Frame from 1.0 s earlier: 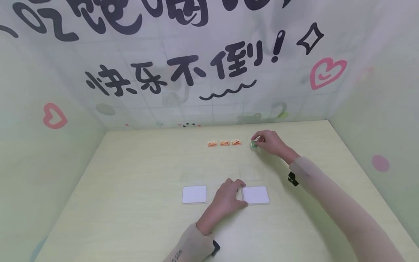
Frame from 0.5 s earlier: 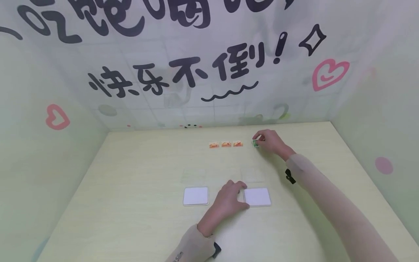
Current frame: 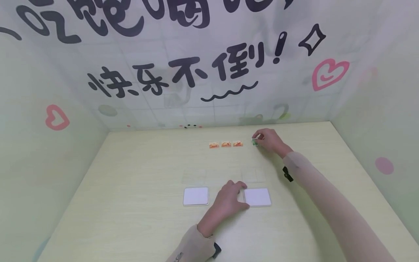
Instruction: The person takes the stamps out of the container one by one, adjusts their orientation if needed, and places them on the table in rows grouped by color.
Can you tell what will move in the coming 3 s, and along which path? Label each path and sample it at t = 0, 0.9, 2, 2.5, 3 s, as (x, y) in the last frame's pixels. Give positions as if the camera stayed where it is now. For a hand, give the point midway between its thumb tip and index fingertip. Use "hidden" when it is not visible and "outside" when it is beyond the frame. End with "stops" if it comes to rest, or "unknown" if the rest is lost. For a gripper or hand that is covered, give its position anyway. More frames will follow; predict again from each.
left hand: (241, 197) (241, 198) (241, 198) (234, 189) (225, 178)

